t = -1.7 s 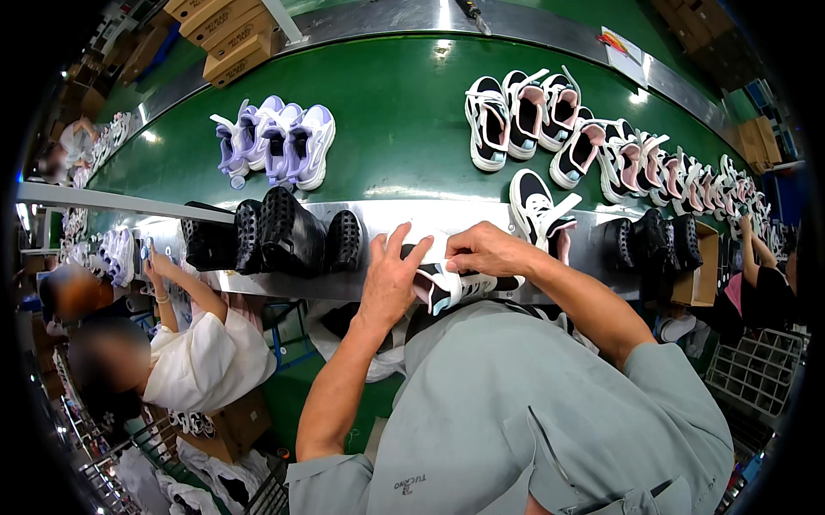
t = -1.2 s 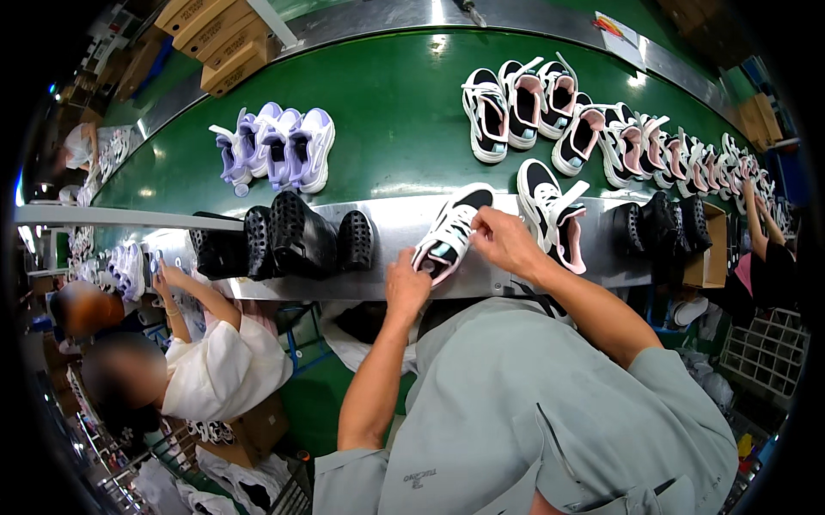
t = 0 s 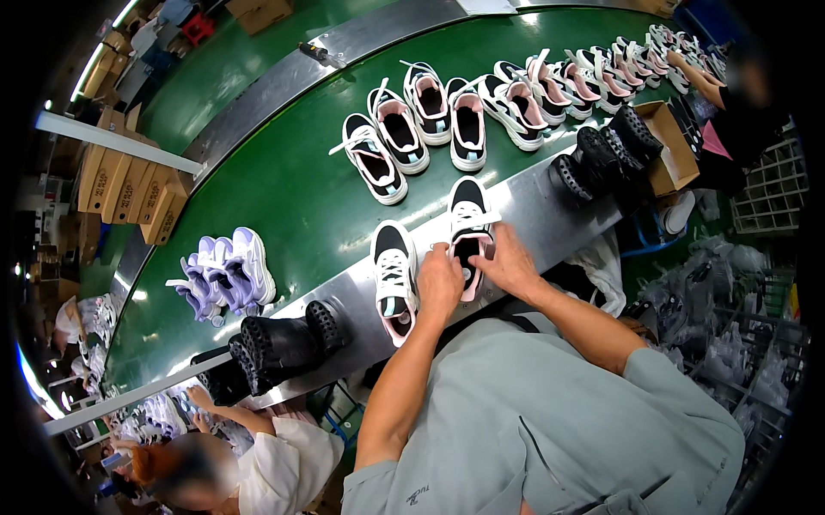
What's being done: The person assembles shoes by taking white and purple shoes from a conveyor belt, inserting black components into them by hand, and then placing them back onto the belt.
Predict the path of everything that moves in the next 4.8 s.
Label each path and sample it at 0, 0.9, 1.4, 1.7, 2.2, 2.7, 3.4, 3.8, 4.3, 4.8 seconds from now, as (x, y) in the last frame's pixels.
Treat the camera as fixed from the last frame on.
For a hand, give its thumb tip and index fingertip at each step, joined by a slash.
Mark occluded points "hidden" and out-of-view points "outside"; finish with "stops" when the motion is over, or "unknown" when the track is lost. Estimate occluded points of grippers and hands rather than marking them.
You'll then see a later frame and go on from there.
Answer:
black and white sneaker with pink lining: (394, 281) (394, 281) (394, 281) (394, 281) (394, 281) (394, 281) (384, 259) (277, 235) (283, 240) (283, 240)
black and white sneaker with pink lining: (470, 234) (451, 230) (450, 231) (455, 237) (455, 238) (452, 236) (434, 238) (313, 207) stops
black and white sneaker with pink lining: (374, 158) (374, 158) (374, 158) (374, 158) (374, 158) (374, 158) (374, 158) (374, 158) (359, 154) (376, 176)
black and white sneaker with pink lining: (398, 130) (398, 130) (398, 130) (398, 130) (398, 130) (398, 130) (398, 130) (398, 130) (385, 128) (412, 157)
black and white sneaker with pink lining: (467, 125) (467, 125) (467, 125) (467, 125) (467, 125) (467, 125) (461, 123) (473, 111) (469, 103) (469, 103)
left hand: (457, 258)/(444, 244) (459, 272)/(463, 258) (458, 265)/(447, 275) (449, 263)/(445, 277) (441, 259)/(448, 270) (458, 310)/(454, 288) (447, 296)/(429, 294) (330, 249)/(317, 249) (414, 196)/(396, 165) (418, 208)/(402, 207)
right hand: (480, 256)/(488, 227) (470, 260)/(479, 257) (456, 276)/(464, 272) (456, 214)/(459, 231) (464, 250)/(468, 266) (481, 260)/(488, 249) (460, 181)/(463, 155) (494, 140)/(498, 130) (428, 149)/(432, 130) (485, 144)/(480, 134)

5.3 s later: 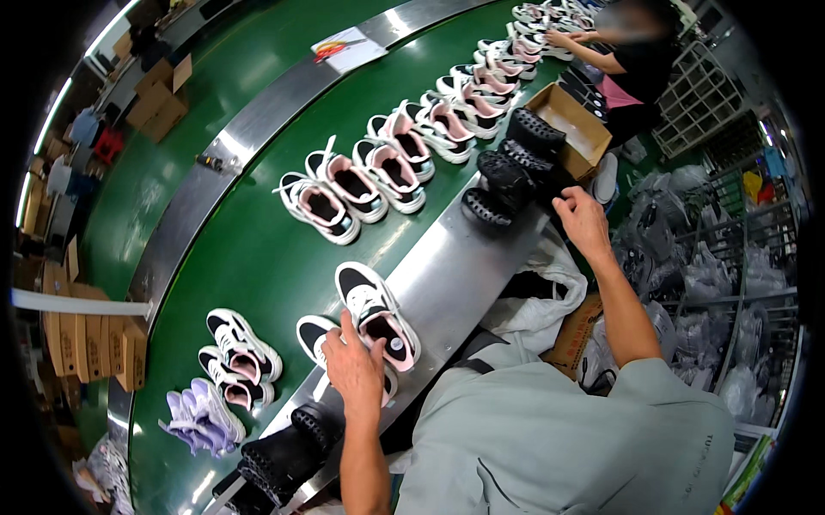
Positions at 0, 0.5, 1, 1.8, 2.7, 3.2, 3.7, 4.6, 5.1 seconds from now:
black and white sneaker with pink lining: (333, 353) (348, 362) (348, 362) (348, 362) (348, 362) (357, 330) (365, 303) (367, 313) (384, 320)
black and white sneaker with pink lining: (378, 315) (382, 315) (387, 304) (397, 285) (407, 278) (425, 252) stops
black perforated insole: hidden (528, 165) (426, 333) (418, 298) hidden hidden hidden hidden hidden
black perforated insole: hidden hidden hidden hidden (268, 473) (329, 407) (434, 352) hidden hidden
left hand: (374, 341)/(348, 320) (359, 316)/(356, 311) (373, 296)/(369, 304) (405, 303)/(370, 294) (292, 485)/(281, 498) (385, 420)/(343, 429) (402, 328)/(392, 322) (381, 306)/(378, 301) (389, 351)/(371, 329)
right hand: (556, 202)/(565, 194) (537, 179)/(553, 166) (447, 338)/(466, 330) (417, 289)/(420, 275) (429, 312)/(437, 304) (353, 379)/(347, 376) (451, 371)/(456, 333) (398, 324)/(395, 311) (411, 334)/(389, 311)

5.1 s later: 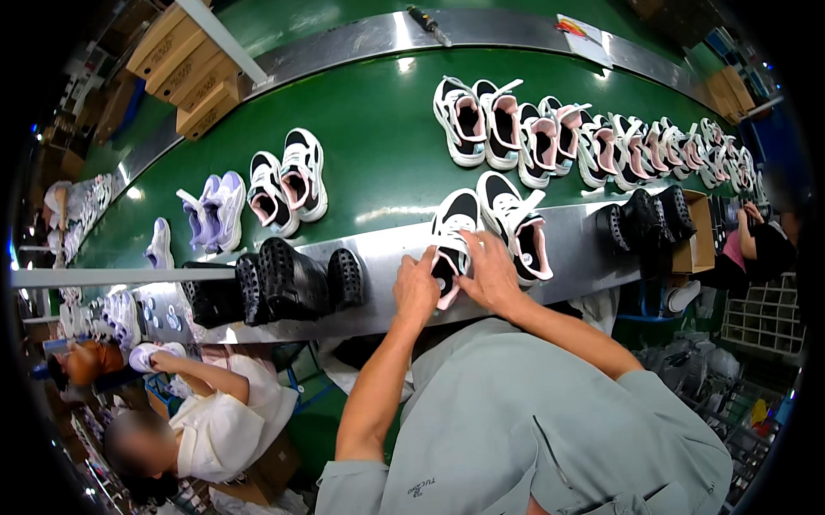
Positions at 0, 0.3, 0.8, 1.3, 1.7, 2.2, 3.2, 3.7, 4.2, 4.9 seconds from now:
black and white sneaker with pink lining: (452, 242) (459, 242) (456, 241) (457, 241) (458, 245) (470, 261) (486, 294) (497, 290) (491, 284) (506, 288)
left hand: (429, 272)/(429, 243) (434, 262)/(426, 245) (444, 266)/(446, 258) (447, 272)/(445, 263) (450, 292)/(426, 278) (442, 292)/(436, 267) (443, 291)/(456, 249) (451, 291)/(464, 249) (443, 300)/(449, 264) (458, 289)/(468, 258)
right hand: (463, 271)/(464, 238) (458, 279)/(440, 268) (462, 216)/(464, 227) (465, 222)/(464, 231) (527, 233)/(526, 232) (468, 246)/(454, 223) (466, 282)/(460, 271) (477, 294)/(473, 284) (532, 266)/(532, 262) (526, 319)/(526, 312)

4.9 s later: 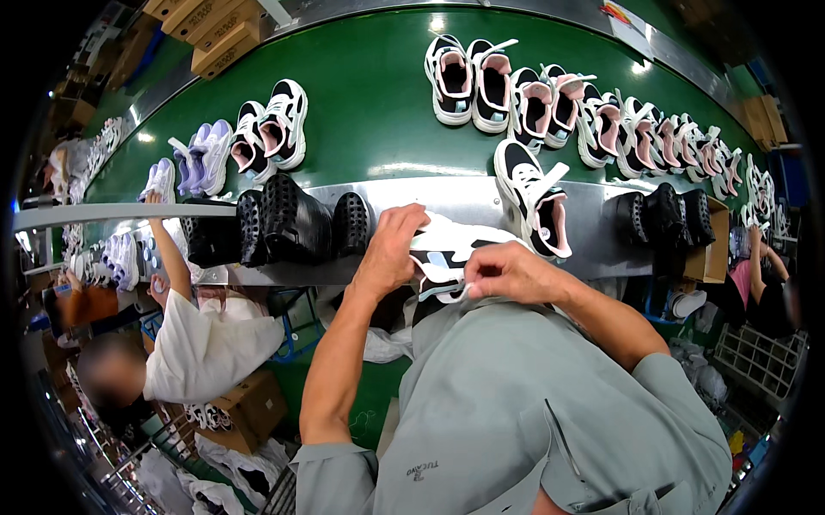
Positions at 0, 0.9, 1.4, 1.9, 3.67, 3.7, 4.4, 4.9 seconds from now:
black and white sneaker with pink lining: (464, 257) (476, 271) (443, 212) stops
left hand: (415, 251)/(425, 220) (428, 250)/(436, 216) (442, 242)/(426, 236) (518, 246)/(505, 233) (520, 224)/(509, 235) (521, 222)/(509, 234) (513, 218)/(511, 234) (529, 240)/(522, 232)
right hand: (472, 294)/(474, 287) (452, 249)/(451, 237) (465, 238)/(477, 229) (568, 222)/(580, 213) (555, 204)/(551, 218) (561, 192)/(556, 209) (534, 219)/(532, 231) (546, 232)/(549, 232)

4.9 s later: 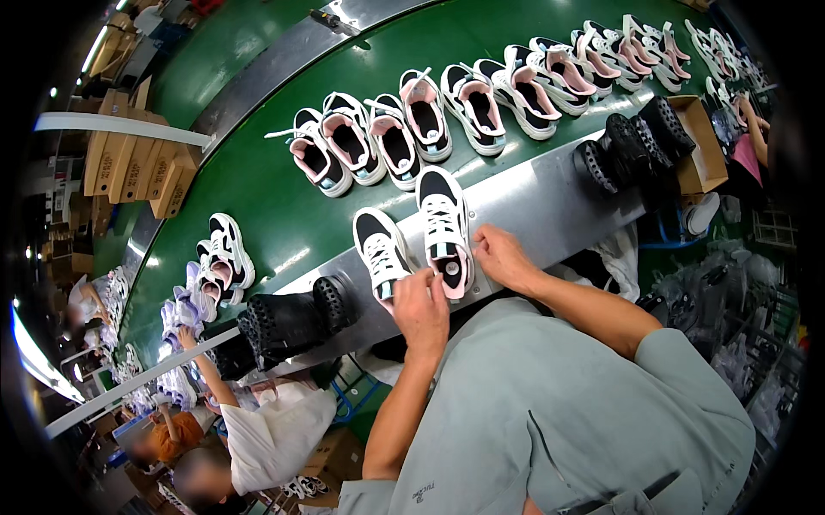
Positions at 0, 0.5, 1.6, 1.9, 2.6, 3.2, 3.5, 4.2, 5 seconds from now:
black and white sneaker with pink lining: (384, 260) (396, 259) (242, 234) (251, 242) stops
black and white sneaker with pink lining: (445, 230) (446, 236) (272, 214) (276, 224) stops
black and white sneaker with pink lining: (320, 153) (320, 153) (320, 153) (312, 145) (381, 234) (409, 241) (409, 241) (409, 241) (436, 223)
black and white sneaker with pink lining: (353, 138) (353, 138) (353, 138) (350, 134) (429, 213) (464, 215) (467, 216) (491, 200) (491, 198)
black and white sneaker with pink lining: (394, 140) (394, 140) (394, 140) (396, 136) (405, 93) stops
black and white sneaker with pink lining: (425, 115) (425, 115) (425, 115) (426, 109) (442, 80) stops
black perforated insole: hidden hidden hidden hidden hidden (651, 151) (668, 153) (510, 219) hidden
left hand: (441, 276)/(430, 273) (435, 316)/(419, 296) (276, 255)/(266, 247) (370, 198)/(353, 161) (456, 269)/(431, 255) (438, 220)/(436, 212) (454, 219)/(444, 222) (495, 211)/(480, 177) (484, 265)/(470, 259)
right hand: (471, 249)/(478, 244) (470, 259)/(474, 248) (444, 176)/(429, 140) (429, 176)/(420, 159) (508, 205)/(513, 198) (652, 165)/(669, 166) (670, 188)/(687, 192) (519, 238)/(524, 216) (504, 207)/(516, 195)

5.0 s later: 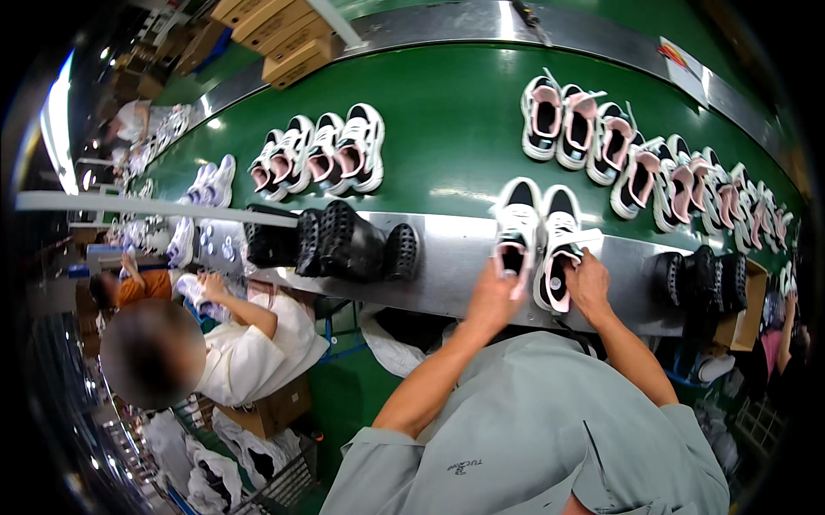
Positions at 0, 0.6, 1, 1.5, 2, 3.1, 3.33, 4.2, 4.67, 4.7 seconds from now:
black and white sneaker with pink lining: (516, 236) (484, 242) (484, 242) (547, 230) (529, 243) (456, 157) (432, 130) (445, 143) stops
black and white sneaker with pink lining: (558, 247) (562, 245) (582, 240) (582, 240) (582, 240) (504, 168) (468, 140) (478, 144) stops
black and white sneaker with pink lining: (541, 118) (541, 118) (541, 118) (541, 118) (541, 118) (541, 118) (541, 118) (546, 233) (550, 262) (550, 262)
black and white sneaker with pink lining: (576, 126) (576, 126) (576, 126) (576, 126) (576, 126) (576, 126) (576, 126) (600, 240) (592, 247) (594, 249)
black perforated insole: hidden (308, 241) (518, 269) (553, 301) (527, 263) hidden hidden hidden hidden hidden
black perforated insole: hidden hidden hidden hidden hidden hidden hidden (715, 283) (659, 286) (641, 288)
left hand: (522, 297)/(514, 285) (317, 268)/(293, 265) (497, 288)/(472, 253) (525, 239)/(517, 227) (528, 245)/(528, 242) (489, 218)/(481, 203) (443, 191)/(438, 172) (560, 289)/(556, 253) (581, 229)/(581, 233) (583, 229)/(583, 234)
right hand: (565, 261)/(579, 258) (543, 291)/(552, 290) (522, 279)/(518, 261) (556, 320)/(578, 314) (532, 281)/(536, 270) (605, 199)/(616, 168) (605, 180)/(614, 167) (714, 305)/(729, 310) (667, 307)/(674, 303) (650, 311)/(656, 306)

